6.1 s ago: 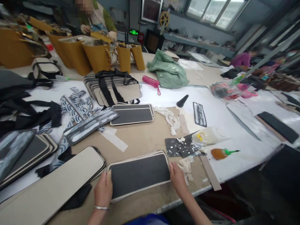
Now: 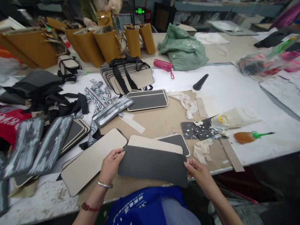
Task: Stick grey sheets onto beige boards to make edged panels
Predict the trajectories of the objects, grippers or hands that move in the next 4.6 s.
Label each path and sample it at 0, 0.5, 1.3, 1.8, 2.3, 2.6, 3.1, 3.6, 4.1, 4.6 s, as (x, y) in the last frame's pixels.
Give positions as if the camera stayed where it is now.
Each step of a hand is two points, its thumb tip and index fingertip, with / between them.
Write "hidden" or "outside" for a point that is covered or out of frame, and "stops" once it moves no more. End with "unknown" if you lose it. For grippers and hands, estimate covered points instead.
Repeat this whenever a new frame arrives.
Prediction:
grey glue-coated sheet: (153, 165) (154, 154) (159, 153) stops
beige rounded board: (155, 146) (155, 146) (155, 146) (155, 146) (155, 146) (155, 146) (155, 146) (155, 146) (155, 146) (160, 156)
left hand: (126, 152)/(124, 150) (130, 140)/(129, 144) (133, 149)/(131, 154) (133, 152)/(132, 157) (134, 151)/(134, 156) (133, 152)/(133, 156) (133, 152)/(133, 156) (133, 152)/(133, 156) (134, 151)/(133, 156) (131, 154)/(132, 155)
right hand: (184, 162)/(187, 168) (182, 155)/(183, 161) (186, 146)/(189, 151) (185, 145)/(188, 149) (185, 145)/(186, 148) (184, 145)/(185, 148) (183, 145)/(185, 147) (184, 145)/(185, 147) (184, 145)/(186, 146) (190, 153)/(191, 156)

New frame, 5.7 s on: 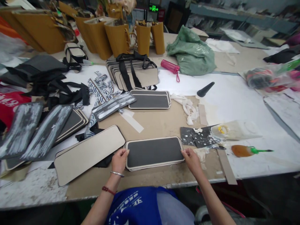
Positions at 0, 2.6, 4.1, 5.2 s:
grey glue-coated sheet: (154, 153) (140, 149) hidden hidden
beige rounded board: (154, 153) (140, 149) hidden hidden
beige rounded board: (90, 155) (90, 155) (153, 151) (153, 152)
left hand: (129, 150)/(128, 151) (144, 146)/(139, 135) (94, 169)/(94, 164) (96, 156)/(98, 148)
right hand: (182, 150)/(184, 153) (148, 144)/(147, 133) (178, 155)/(179, 156) (111, 112)/(111, 113)

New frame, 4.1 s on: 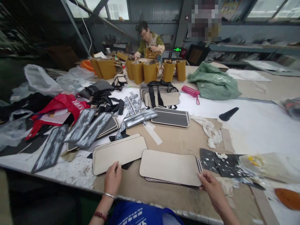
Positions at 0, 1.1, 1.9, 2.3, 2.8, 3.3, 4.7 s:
grey glue-coated sheet: (140, 117) (139, 115) (171, 142) (175, 169) (172, 169) stops
left hand: (120, 166)/(119, 163) (122, 156)/(124, 150) (144, 150)/(145, 156) (148, 164)/(147, 169) (148, 161)/(146, 168) stops
right hand: (199, 174)/(199, 177) (139, 122)/(138, 123) (182, 152)/(183, 154) (187, 182)/(187, 190) (185, 180)/(186, 189) (185, 177)/(185, 188) (189, 179)/(187, 189)

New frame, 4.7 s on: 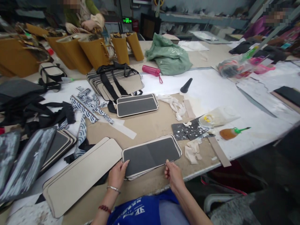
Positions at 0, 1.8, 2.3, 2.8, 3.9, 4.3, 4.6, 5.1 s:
grey glue-coated sheet: (151, 156) (171, 140) (171, 140) (150, 154) stops

